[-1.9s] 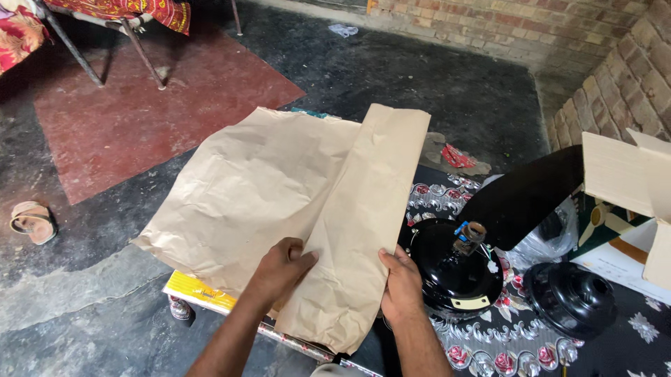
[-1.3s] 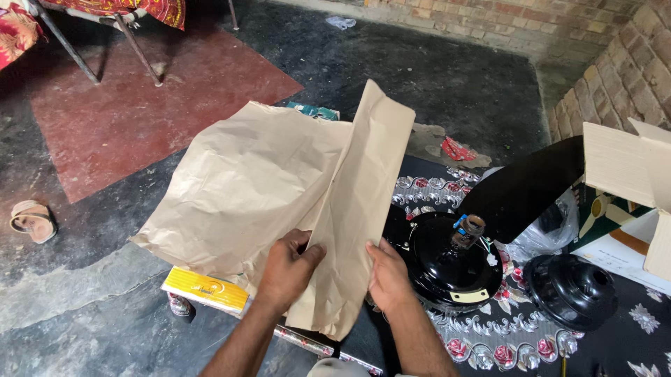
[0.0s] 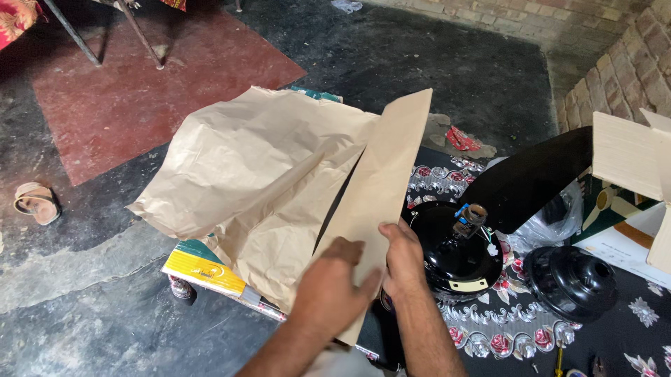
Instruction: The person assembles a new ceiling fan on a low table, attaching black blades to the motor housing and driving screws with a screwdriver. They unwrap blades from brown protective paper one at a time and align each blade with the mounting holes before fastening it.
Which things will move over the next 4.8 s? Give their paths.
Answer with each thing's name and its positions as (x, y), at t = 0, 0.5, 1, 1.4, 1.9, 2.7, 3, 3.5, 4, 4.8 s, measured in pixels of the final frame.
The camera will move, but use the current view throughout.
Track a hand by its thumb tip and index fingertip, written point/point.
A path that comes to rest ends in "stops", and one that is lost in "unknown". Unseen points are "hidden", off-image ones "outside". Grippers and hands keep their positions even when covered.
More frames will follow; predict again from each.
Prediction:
brown wrapping paper: (288, 199) (293, 197) (289, 193) (342, 207) (298, 202) (221, 179) (221, 179) (266, 196) (279, 190) (276, 185)
black fan blade: (335, 207) (337, 197) (332, 194) (286, 163) (196, 154) (303, 181) (364, 191) (458, 193) (520, 181) (463, 194)
left hand: (370, 271)/(357, 248) (318, 229)/(328, 240) (306, 217)/(319, 221) (231, 198)/(243, 198) (117, 197)/(141, 196) (237, 239)/(253, 234) (301, 248)/(320, 250) (357, 292)/(347, 263) (368, 262)/(364, 224) (354, 184)/(361, 188)
right hand: (383, 228)/(374, 212) (394, 236)/(383, 225) (393, 231)/(376, 230) (411, 228)/(396, 229) (375, 204)/(393, 191) (363, 220)/(333, 212) (404, 230)/(400, 221) (498, 245)/(498, 236) (551, 244)/(552, 238) (503, 234)/(498, 228)

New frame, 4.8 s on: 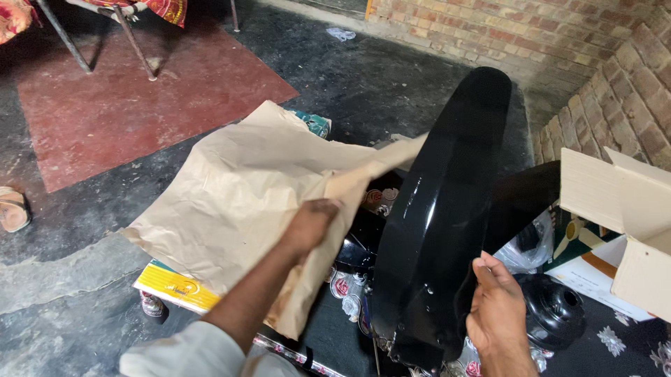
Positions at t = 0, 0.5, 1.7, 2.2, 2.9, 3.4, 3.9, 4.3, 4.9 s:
brown wrapping paper: (257, 204) (268, 215) (308, 249) (291, 238) (293, 244) (297, 239) (303, 242) (308, 243) (336, 259)
black fan blade: (442, 220) (475, 222) (503, 221) (505, 221) (500, 226) (495, 234) (498, 231) (496, 230) (492, 229)
left hand: (337, 205)/(344, 209) (364, 248)/(354, 256) (390, 333)/(381, 267) (372, 265)/(365, 253) (275, 220)/(282, 221) (261, 234)/(259, 237) (268, 237)/(259, 241) (293, 217)/(259, 218) (320, 227)/(316, 222)
right hand: (480, 262)/(475, 255) (504, 262)/(501, 255) (532, 272)/(532, 265) (534, 273)/(536, 267) (535, 283)/(534, 276) (529, 278)/(530, 271) (529, 279)/(530, 273) (529, 276)/(531, 271) (526, 281)/(525, 275)

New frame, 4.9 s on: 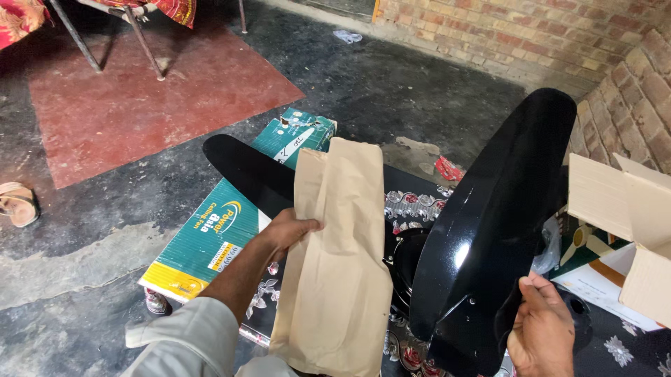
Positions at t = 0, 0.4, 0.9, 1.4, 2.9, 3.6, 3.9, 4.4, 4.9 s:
brown wrapping paper: (338, 257) (238, 206) (183, 263) (202, 267) (223, 236) stops
black fan blade: (495, 230) (492, 230) (479, 233) (473, 228) (438, 214) (585, 226) outside outside outside
left hand: (323, 225)/(318, 220) (203, 169)/(212, 166) (144, 250)/(155, 247) (186, 250)/(194, 253) (203, 161)/(185, 141) (376, 272)/(385, 258) outside/(500, 372) (513, 352)/(522, 366) (475, 334)/(486, 348)
right hand: (528, 283)/(527, 277) (527, 280)/(529, 275) (515, 284)/(514, 277) (510, 279)/(509, 269) (478, 279)/(476, 267) (569, 309)/(579, 300) outside outside outside

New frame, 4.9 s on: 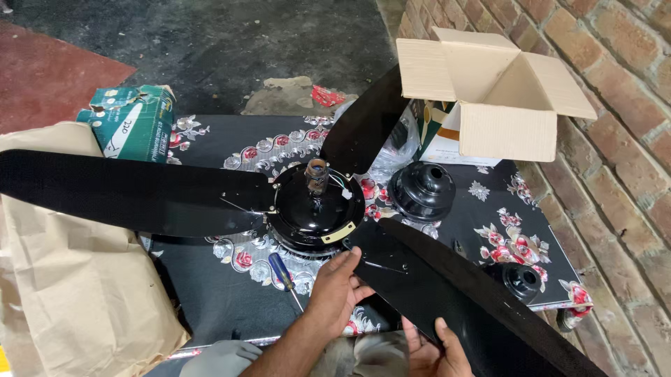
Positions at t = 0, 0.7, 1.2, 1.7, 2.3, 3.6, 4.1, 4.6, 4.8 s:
black fan blade: (472, 309) (505, 297) (507, 294) (504, 297) (491, 298) (481, 302) (477, 303) (477, 295) (481, 287)
black fan motor with attached blades: (317, 207) (316, 203) (319, 203) (327, 199) (329, 198) (333, 191) stops
left hand: (353, 248)/(368, 255) (284, 223)/(268, 206) (313, 254)/(299, 190) (330, 248)/(303, 192) (336, 243)/(326, 199) (345, 237)/(350, 214) (357, 248)/(354, 246) (399, 251)/(394, 269) (403, 244)/(402, 263)
right hand: (442, 322)/(442, 305) (487, 325)/(487, 301) (490, 319)/(489, 297) (484, 316)/(483, 297) (470, 311)/(471, 296) (445, 302)/(441, 292) (442, 307)/(436, 300) (453, 320)/(449, 304) (443, 337)/(444, 304)

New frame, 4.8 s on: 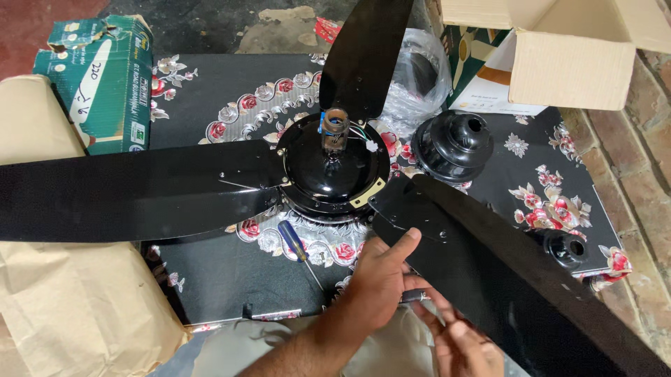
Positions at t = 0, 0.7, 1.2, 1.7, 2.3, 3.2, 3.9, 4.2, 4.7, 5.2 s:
black fan blade: (508, 278) (518, 269) (510, 271) (508, 265) (473, 268) (446, 266) (438, 264) (435, 262) stops
small metal screw: hidden hidden (331, 249) hidden hidden (429, 177) (404, 178) (399, 174) (385, 177) (383, 178)
left hand: (413, 227)/(410, 248) (433, 238)/(447, 244) (414, 221)/(412, 251) (409, 221)/(416, 236) (399, 238)/(415, 243) (390, 239)/(397, 251) (384, 235)/(395, 244) stops
right hand: (458, 326)/(458, 287) (318, 253)/(319, 246) (332, 255)/(329, 247) (366, 317)/(357, 309) (430, 333)/(422, 315) (430, 184)/(428, 178) (409, 183)/(405, 177) (405, 179)/(402, 171) (391, 181)/(388, 172) (387, 184)/(383, 173)

